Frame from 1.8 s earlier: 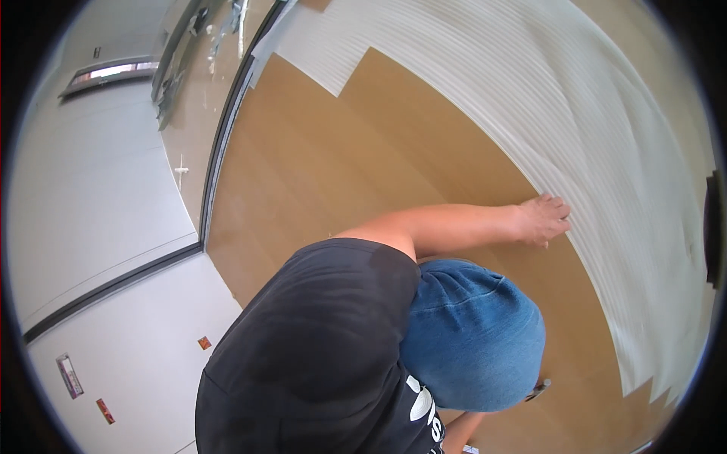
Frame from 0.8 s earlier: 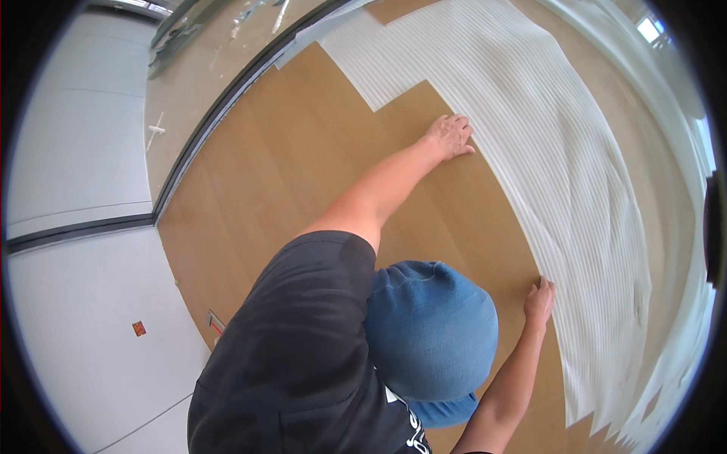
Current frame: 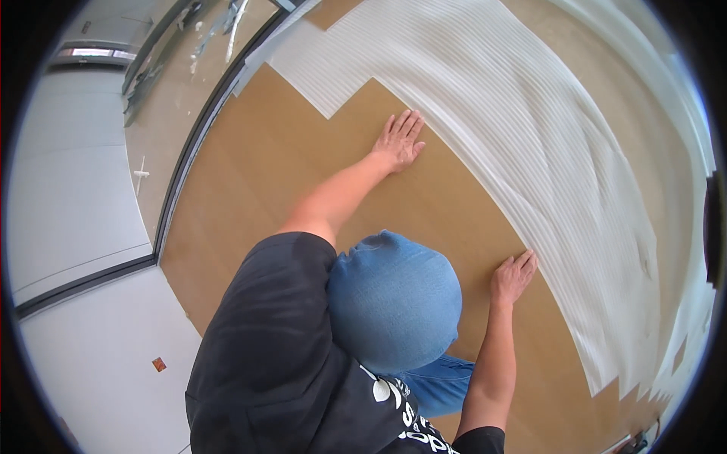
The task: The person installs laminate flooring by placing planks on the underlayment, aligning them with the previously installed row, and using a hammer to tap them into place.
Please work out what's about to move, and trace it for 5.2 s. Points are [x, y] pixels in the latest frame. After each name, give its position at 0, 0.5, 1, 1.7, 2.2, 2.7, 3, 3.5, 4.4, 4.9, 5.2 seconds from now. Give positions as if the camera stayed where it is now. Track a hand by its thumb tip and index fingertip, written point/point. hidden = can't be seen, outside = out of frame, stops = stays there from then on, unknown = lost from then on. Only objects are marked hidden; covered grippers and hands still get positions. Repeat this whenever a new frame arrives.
light oak laminate plank: [473, 215] [479, 255] [504, 285] [506, 252] [501, 238] stops
left hand: [424, 144]/[422, 118] [401, 130]/[403, 107] [506, 267]/[529, 260] [519, 272]/[541, 271] [505, 229]/[525, 229] [485, 290]/[488, 270] [464, 258]/[467, 249] [493, 239]/[496, 231] [465, 207]/[475, 190] [497, 436]/[508, 437] [533, 420]/[541, 410]
right hand: [513, 258]/[531, 250] [585, 298]/[605, 313] [561, 310]/[572, 318] [577, 312]/[586, 308] [341, 421]/[341, 429] [335, 402]/[334, 412] outside/[310, 452] outside [458, 390]/[450, 390] [435, 383]/[429, 384] [467, 406]/[460, 406]

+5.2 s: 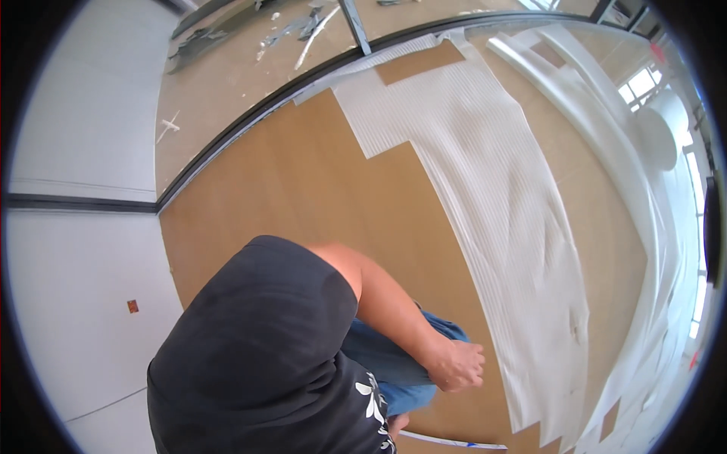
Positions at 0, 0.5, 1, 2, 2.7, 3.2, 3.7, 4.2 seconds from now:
left hand: [458, 386]/[464, 381] [357, 368]/[362, 363] [155, 293]/[162, 294] [126, 172]/[127, 174] [190, 33]/[192, 37] outside outside outside
right hand: [405, 403]/[399, 403] [409, 380]/[411, 370] outside [256, 135]/[265, 150] outside outside outside outside

